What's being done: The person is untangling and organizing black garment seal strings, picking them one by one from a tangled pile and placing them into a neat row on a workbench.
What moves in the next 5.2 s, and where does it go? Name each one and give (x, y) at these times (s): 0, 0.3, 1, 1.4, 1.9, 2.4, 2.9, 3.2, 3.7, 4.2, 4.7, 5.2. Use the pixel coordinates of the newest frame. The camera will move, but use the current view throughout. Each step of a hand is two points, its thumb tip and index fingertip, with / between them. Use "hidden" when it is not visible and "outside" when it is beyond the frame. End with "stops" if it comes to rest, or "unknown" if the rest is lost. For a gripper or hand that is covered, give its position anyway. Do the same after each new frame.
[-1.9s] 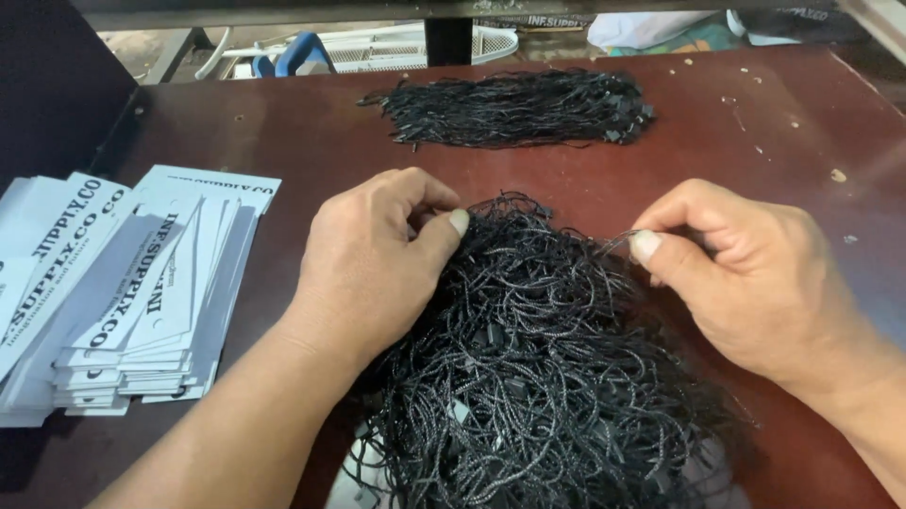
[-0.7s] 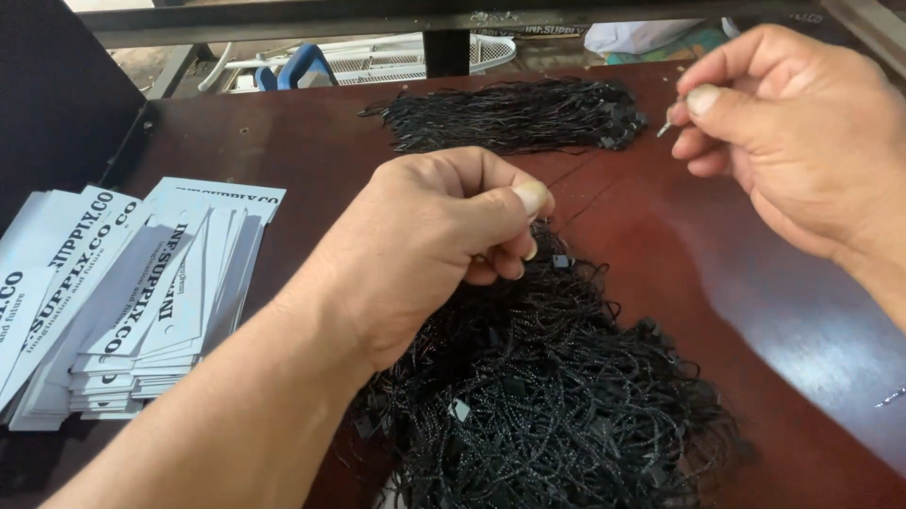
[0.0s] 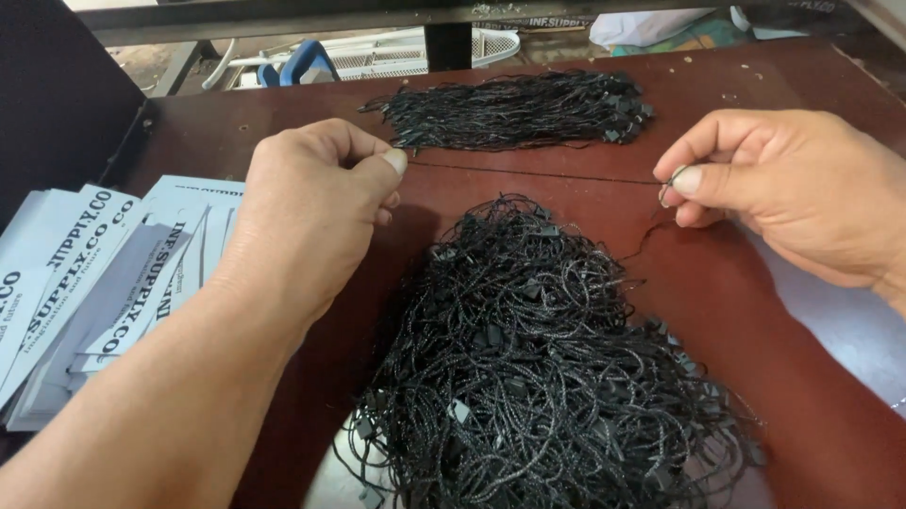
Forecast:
black seal string: (535, 174) (531, 140) (541, 166) (545, 129) (520, 155) (526, 121) (524, 115) hidden hidden hidden hidden hidden
black seal string: (647, 236) (648, 235) (649, 231) (658, 221) (672, 203) (672, 203) (672, 203) (672, 203) (649, 174) (643, 188) (592, 224) (668, 158)
left hand: (396, 157)/(399, 187) (395, 132)/(380, 159) (392, 150)/(395, 173) (520, 112)/(520, 139) (390, 151)/(387, 176) (401, 125)/(402, 141) (401, 124)/(408, 124) (376, 143)/(374, 128) (396, 158)/(402, 174) (397, 159)/(403, 179) (557, 155)/(554, 152) (596, 252)/(606, 279)
right hand: (679, 183)/(662, 175) (674, 133)/(663, 136) (692, 174)/(673, 170) (525, 171)/(495, 142) (659, 160)/(632, 161) (654, 107)/(645, 108) (649, 100)/(636, 83) (689, 132)/(681, 108) (633, 261)/(627, 265) (618, 266)/(626, 276) (606, 212)/(604, 194) (778, 56)/(756, 54)

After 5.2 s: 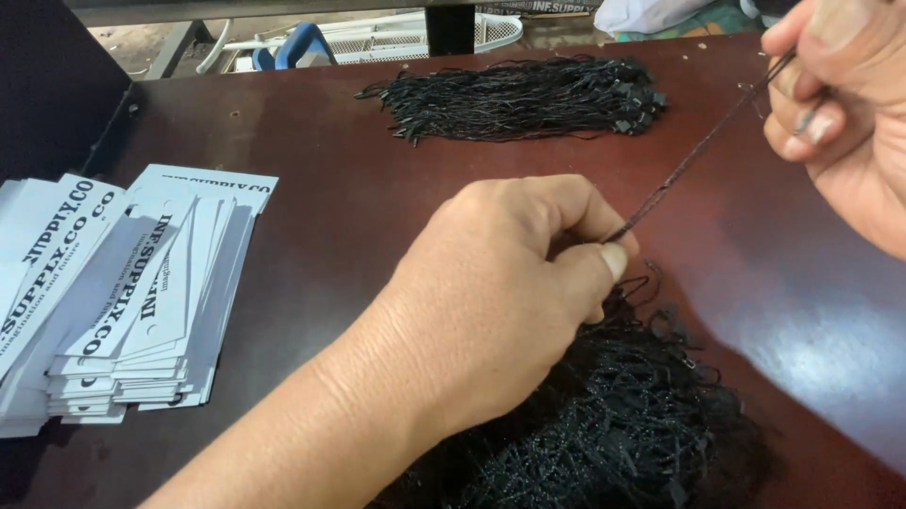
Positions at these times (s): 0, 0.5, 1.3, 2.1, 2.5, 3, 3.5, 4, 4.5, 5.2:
black seal string: (697, 153) (697, 200) (689, 124) (703, 92) (605, 140) (610, 168) (538, 149) (536, 110) hidden hidden
left hand: (613, 254)/(623, 283) (561, 329)/(589, 348) (604, 153)/(591, 214) (664, 80)/(654, 175) (481, 118)/(499, 126) (560, 182)/(568, 204) (406, 155)/(399, 171) (413, 117)/(412, 127) (387, 125)/(382, 128) (394, 157)/(397, 165)
right hand: (810, 41)/(785, 39) (802, 76)/(794, 81) (759, 88)/(762, 69) (719, 88)/(702, 85) (703, 136)/(676, 120) (647, 138)/(657, 120) (670, 135)/(669, 137) (663, 101)/(655, 103) (706, 91)/(704, 71) (644, 247)/(637, 265)

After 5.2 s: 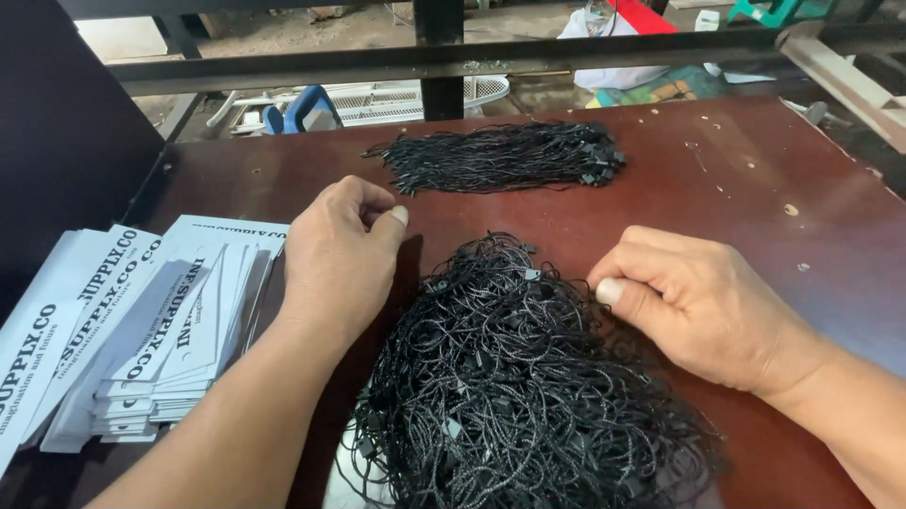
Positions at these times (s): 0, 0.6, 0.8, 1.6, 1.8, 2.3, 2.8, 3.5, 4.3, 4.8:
black seal string: hidden hidden (608, 314) (612, 309) (624, 299) stops
right hand: (601, 283)/(599, 299) (641, 331)/(609, 312) (620, 333)/(609, 318) (621, 310)/(639, 323) (638, 284)/(642, 287) (648, 275)/(631, 272) (645, 279)/(617, 270) (641, 280)/(633, 265) (645, 285)/(657, 279) (652, 270)/(626, 263)

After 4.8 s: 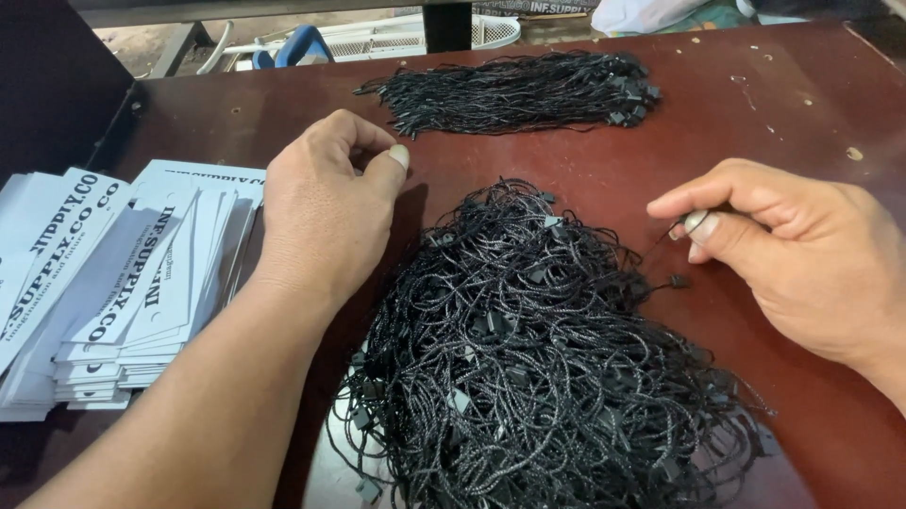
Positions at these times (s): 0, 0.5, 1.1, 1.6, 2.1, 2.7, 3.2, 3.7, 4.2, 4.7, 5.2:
black seal string: (654, 249) (657, 262) (650, 248) (664, 255) (650, 157) (660, 190) (646, 189) (658, 191) (640, 129) (589, 181) (588, 152)
left hand: (392, 151)/(395, 165) (392, 150)/(395, 164) (390, 151)/(396, 165) (436, 140)/(444, 136) (674, 189)/(652, 223) (613, 203)/(600, 235) (563, 222)/(575, 249) (627, 207)/(582, 183) (591, 118)/(601, 151) (495, 219)/(479, 234) (469, 169)/(446, 187)
right hand: (691, 221)/(660, 214) (663, 242)/(683, 228) (681, 226)/(669, 212) (683, 188)/(682, 181) (654, 135)/(644, 113) (708, 163)/(708, 159) (723, 146)/(730, 134) (735, 127)/(755, 112) (698, 98)/(702, 99) (698, 145)/(687, 162) (758, 116)/(749, 125)

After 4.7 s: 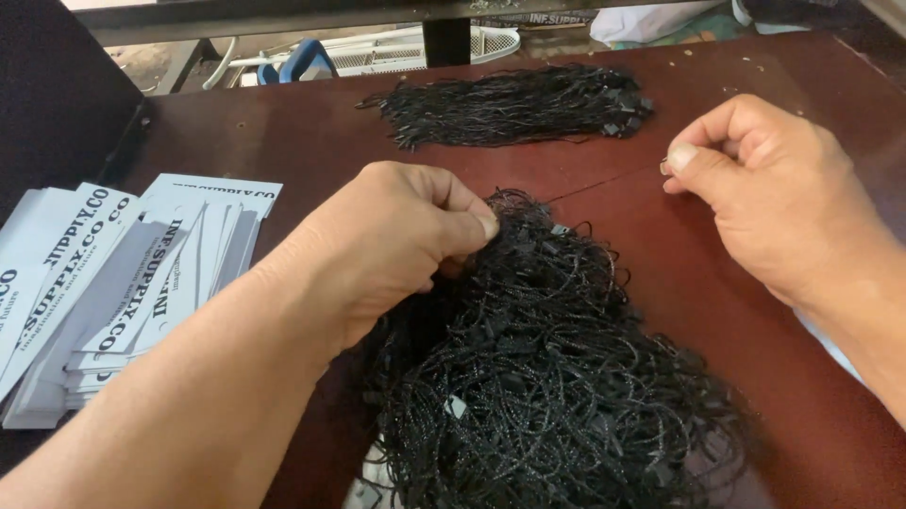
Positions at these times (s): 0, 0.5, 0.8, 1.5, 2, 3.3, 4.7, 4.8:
black seal string: (583, 189) (583, 162) (593, 159) (621, 114) (536, 125) (525, 115) hidden hidden
left hand: (492, 227)/(476, 241) (467, 179)/(444, 196) (465, 216)/(454, 218) (624, 147)/(611, 169) (398, 124)/(409, 144) (404, 129)/(394, 141) (497, 253)/(507, 218) (496, 255)/(506, 218)
right hand: (690, 154)/(679, 171) (748, 126)/(739, 135) (743, 102)/(736, 108) (631, 67)/(646, 70) (671, 105)/(682, 108) (650, 101)/(638, 93) (631, 250)/(580, 230) (617, 250)/(605, 247)

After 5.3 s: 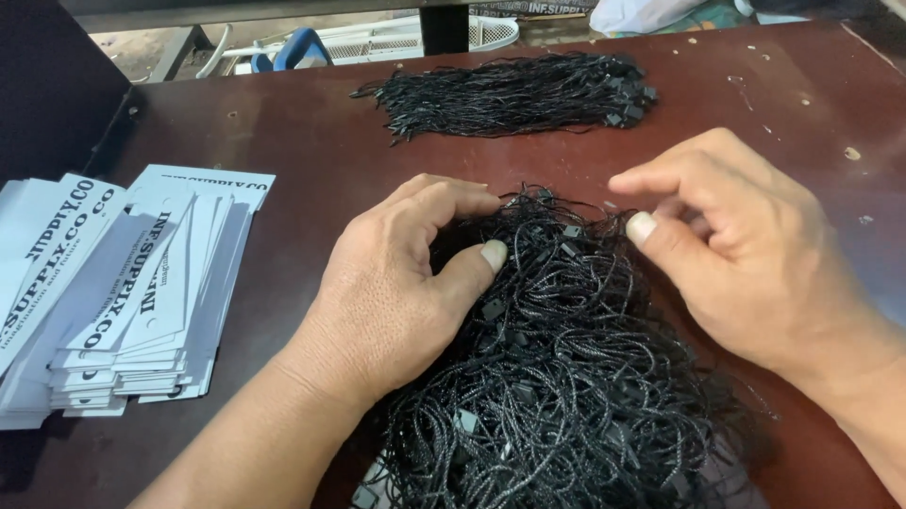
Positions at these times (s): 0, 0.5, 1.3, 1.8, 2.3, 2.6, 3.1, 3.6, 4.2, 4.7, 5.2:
black seal string: (614, 216) (610, 239) (649, 198) (641, 153) (631, 169) (629, 175) (625, 156) (621, 174) (580, 113) (569, 159) (511, 121)
left hand: (492, 249)/(498, 209) (502, 255)/(506, 225) (497, 254)/(503, 229) (498, 253)/(504, 228) (495, 226)/(495, 207) (584, 189)/(583, 125) (600, 153)/(579, 194) (655, 201)/(650, 176) (479, 85)/(468, 88) (436, 173)/(455, 205) (374, 127)/(381, 132)
right hand: (644, 222)/(619, 197) (632, 235)/(593, 221) (706, 187)/(690, 171) (685, 178)/(706, 178) (655, 202)/(683, 194) (666, 174)/(675, 178) (659, 168)/(660, 148) (618, 137)/(633, 124) (699, 132)/(700, 138) (690, 128)/(689, 139) (645, 104)/(640, 114)

